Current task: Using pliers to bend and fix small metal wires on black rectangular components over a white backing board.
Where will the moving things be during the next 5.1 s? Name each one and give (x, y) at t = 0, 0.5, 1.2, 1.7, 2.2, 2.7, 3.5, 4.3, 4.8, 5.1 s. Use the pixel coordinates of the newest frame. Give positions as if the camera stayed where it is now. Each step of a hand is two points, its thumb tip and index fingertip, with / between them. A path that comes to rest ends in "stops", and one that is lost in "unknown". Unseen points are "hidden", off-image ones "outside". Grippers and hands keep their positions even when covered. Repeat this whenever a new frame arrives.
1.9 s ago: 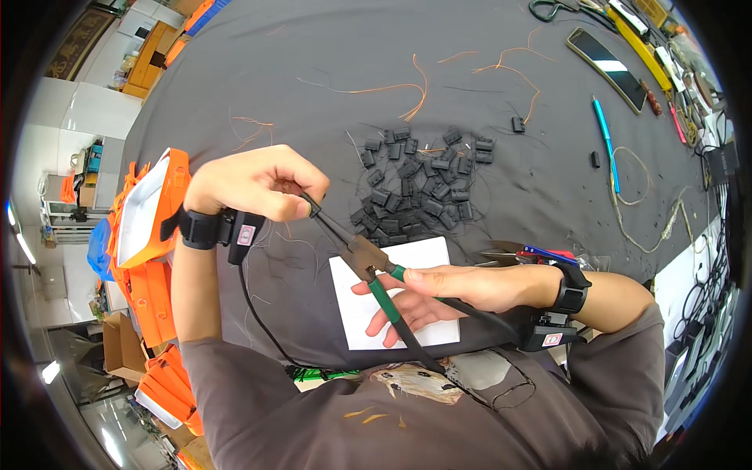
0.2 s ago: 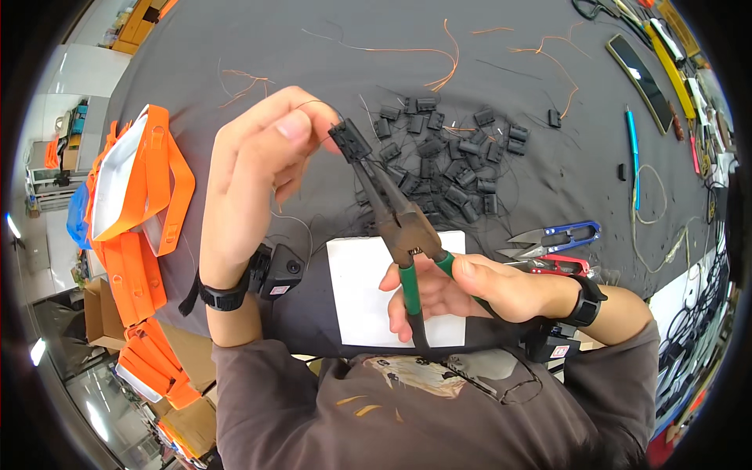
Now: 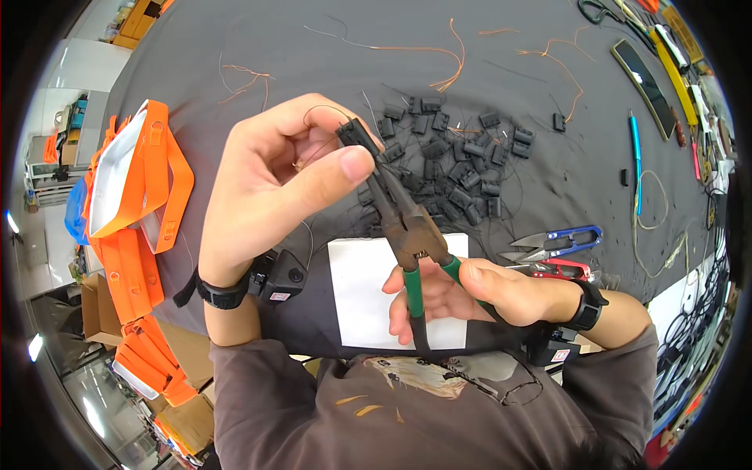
green-handled long-nose pliers: (414, 237) (402, 224) (410, 203) (395, 222) (396, 221) (393, 215) (392, 213) (388, 223) (389, 218) (396, 219)
black rectangular component with wire: (358, 140) (274, 146) (317, 231) stops
black rectangular component with wire: (385, 128) (385, 128) (385, 128) (385, 128) (385, 128) (382, 126) (304, 137) (318, 130) (340, 138) (341, 126)
left hand: (360, 155)/(358, 140) (279, 154)/(265, 147) (282, 186)/(285, 156) (378, 144)/(377, 119) (371, 131)/(364, 113) (375, 128)/(364, 121) (300, 140)/(314, 147) (299, 127)/(315, 137) (315, 127)/(326, 126) (313, 109)/(333, 126)
right hand: (461, 256)/(378, 289) (453, 245)/(372, 264) (452, 235)/(376, 242) (444, 254)/(369, 264) (444, 255)/(370, 264) (435, 240)/(367, 261) (436, 236)/(370, 258) (434, 242)/(365, 265) (426, 231)/(365, 273) (439, 230)/(364, 268)

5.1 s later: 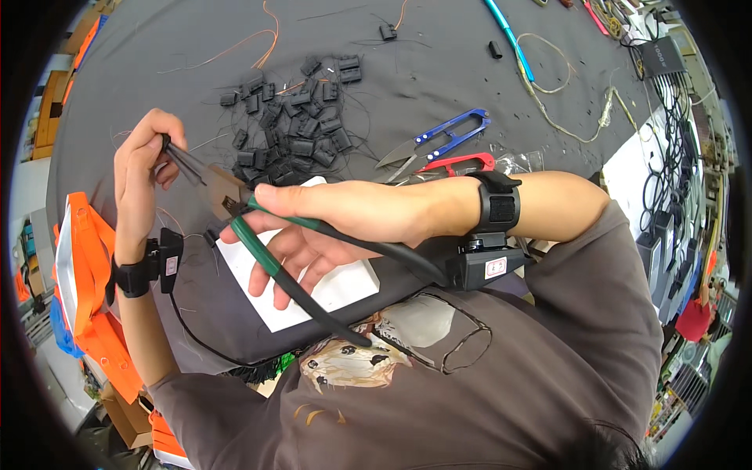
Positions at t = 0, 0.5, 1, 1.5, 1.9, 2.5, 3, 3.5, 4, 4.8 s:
green-handled long-nose pliers: (227, 193) (204, 169) (233, 190) (209, 217) (199, 186) (199, 204) (201, 222) (209, 218) (219, 181) (220, 193)
black rectangular component with wire: (165, 142) (151, 104) (206, 146) (172, 175) (167, 149) (152, 161) (156, 187) (168, 184) (190, 147) (183, 159)
left hand: (152, 140)/(174, 145) (134, 112)/(154, 65) (203, 110)/(201, 150) (155, 150)/(171, 179) (150, 124)/(168, 157) (139, 134)/(136, 182) (140, 165)/(147, 199) (151, 159)/(165, 193) (173, 135)/(195, 150) (164, 140)/(185, 155)
right hand: (254, 183)/(234, 249) (261, 144)/(201, 249) (274, 193)/(237, 236) (341, 342)/(268, 288) (307, 280)/(255, 245) (337, 327)/(260, 251) (371, 304)/(257, 270) (311, 315)/(265, 274) (282, 210)/(261, 239) (301, 291)/(261, 259)

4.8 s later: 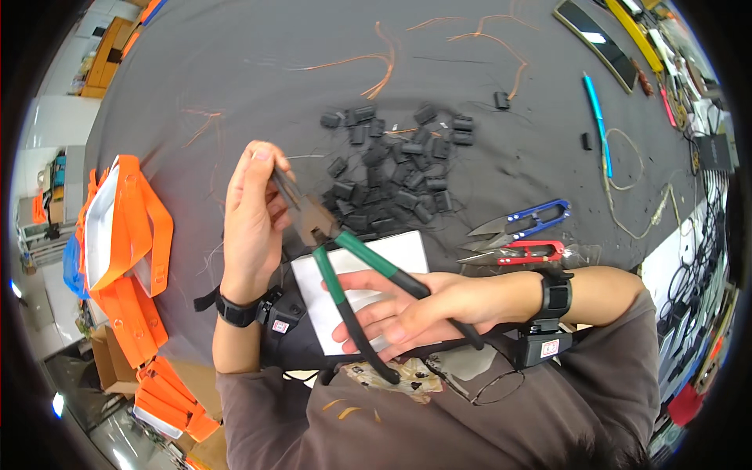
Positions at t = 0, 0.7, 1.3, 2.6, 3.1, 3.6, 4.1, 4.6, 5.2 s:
green-handled long-nose pliers: (314, 221) (317, 219) (314, 226) (297, 244) (303, 262) (303, 283) (307, 289) (304, 268) (309, 263)
black rectangular component with wire: (273, 168) (273, 149) (267, 153) (181, 158) (159, 230) (177, 223) (198, 240) (198, 209) (216, 200)
left hand: (258, 145)/(278, 167) (275, 146)/(295, 172) (263, 152)/(283, 175) (152, 164)/(189, 169) (165, 245)/(152, 260) (167, 250)/(137, 232) (185, 266)/(153, 233) (183, 245)/(192, 219) (223, 231)/(217, 207)
right hand: (390, 340)/(337, 289) (379, 332)/(338, 288) (383, 341)/(330, 300) (445, 371)/(330, 292) (452, 371)/(333, 301) (448, 374)/(338, 328) (463, 374)/(334, 320) (461, 368)/(334, 308) (441, 367)/(335, 306)

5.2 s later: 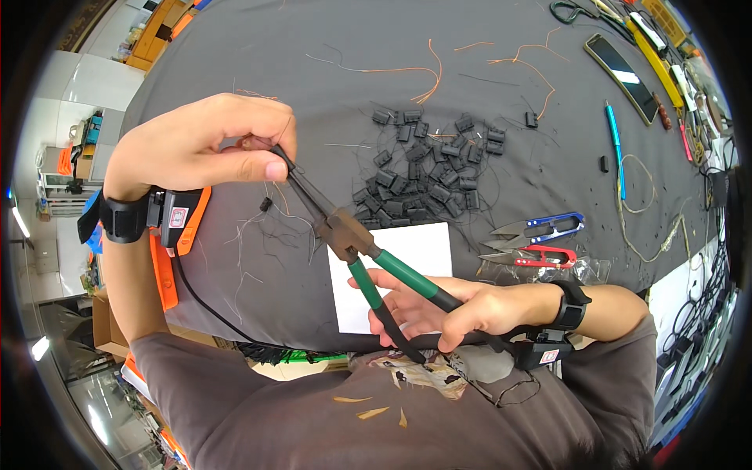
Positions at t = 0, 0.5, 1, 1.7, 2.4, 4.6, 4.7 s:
green-handled long-nose pliers: (345, 234) (374, 217) (374, 223) (393, 211) (418, 192) (400, 204) (403, 204)
black rectangular component with wire: (280, 156) (306, 113) (302, 115) (359, 117) (399, 97) (373, 119) (379, 122)
left hand: (285, 178)/(278, 163) (258, 94)/(304, 130) (300, 121)/(345, 138) (358, 125)/(370, 155) (391, 92)/(428, 113) (352, 121)/(361, 122) (352, 118)/(362, 120)
right hand: (452, 349)/(360, 281) (481, 348)/(353, 279) (479, 349)/(354, 276) (430, 326)/(364, 281) (435, 303)/(387, 274) (441, 312)/(384, 283) (447, 313)/(390, 284)

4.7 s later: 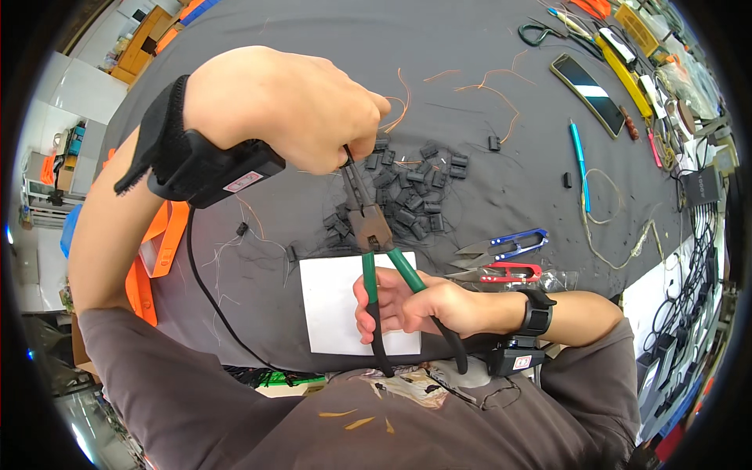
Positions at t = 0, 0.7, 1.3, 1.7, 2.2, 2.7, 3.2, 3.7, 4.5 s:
green-handled long-nose pliers: (370, 228) (362, 229) (348, 235) (353, 238) (361, 226) stops
black rectangular component with wire: (347, 152) hidden hidden hidden (268, 255) stops
black rectangular component with wire: (352, 145) (352, 145) (352, 145) (352, 145) (352, 145) (352, 145) (341, 157) (320, 147) (316, 148)
left hand: (321, 148)/(331, 150) (336, 174)/(309, 169) (322, 184)/(286, 171) (324, 187)/(283, 178) (260, 215)/(258, 201) (344, 142)/(343, 129) (338, 157)/(330, 153) (316, 153)/(312, 146) (301, 139)/(308, 139)
right hand: (415, 329)/(360, 303) (414, 327)/(357, 304) (390, 321)/(351, 307) (389, 320)/(347, 308) (386, 308)/(341, 284) (380, 302)/(341, 287) (379, 300)/(341, 285) (385, 305)/(342, 282) (377, 298)/(339, 284)

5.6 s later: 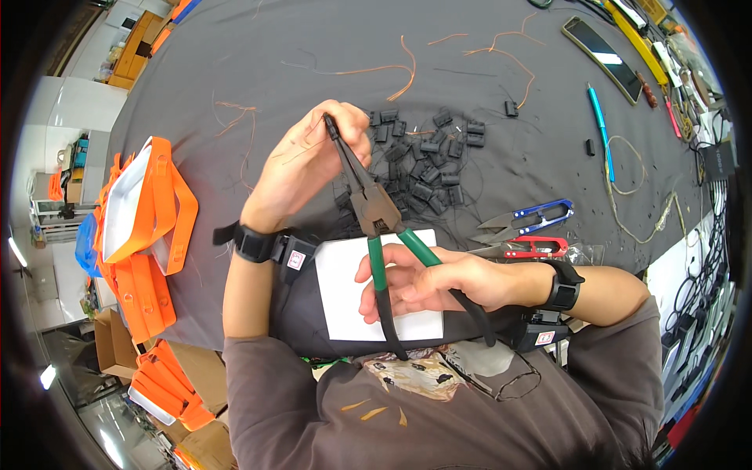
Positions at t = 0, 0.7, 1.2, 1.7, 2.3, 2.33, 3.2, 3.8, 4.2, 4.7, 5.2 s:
green-handled long-nose pliers: (375, 209) (375, 207) (385, 211) (393, 206) (392, 214) (392, 214) (385, 211) (391, 214) (372, 208) (365, 225) (366, 224)
black rectangular component with wire: (330, 123) (337, 132) (353, 136) (357, 113) (357, 118) (358, 118) (344, 115) (351, 115) (254, 112) (301, 141) (318, 144)
left hand: (307, 104)/(344, 142) (329, 108)/(334, 147) (344, 115)/(348, 151) (352, 115)/(351, 143) (355, 120)/(355, 142) (355, 121)/(355, 142) (347, 116)/(368, 153) (347, 116)/(386, 138) (241, 112)/(250, 139) (286, 144)/(289, 161) (319, 143)/(288, 151)
right hand: (401, 292)/(359, 281) (401, 291)/(359, 276) (409, 299)/(366, 281) (420, 303)/(374, 280) (423, 309)/(378, 286) (422, 309)/(379, 286) (417, 309)/(370, 282) (432, 319)/(375, 288) (394, 273)/(355, 262) (403, 238)/(347, 276) (400, 236)/(346, 274)

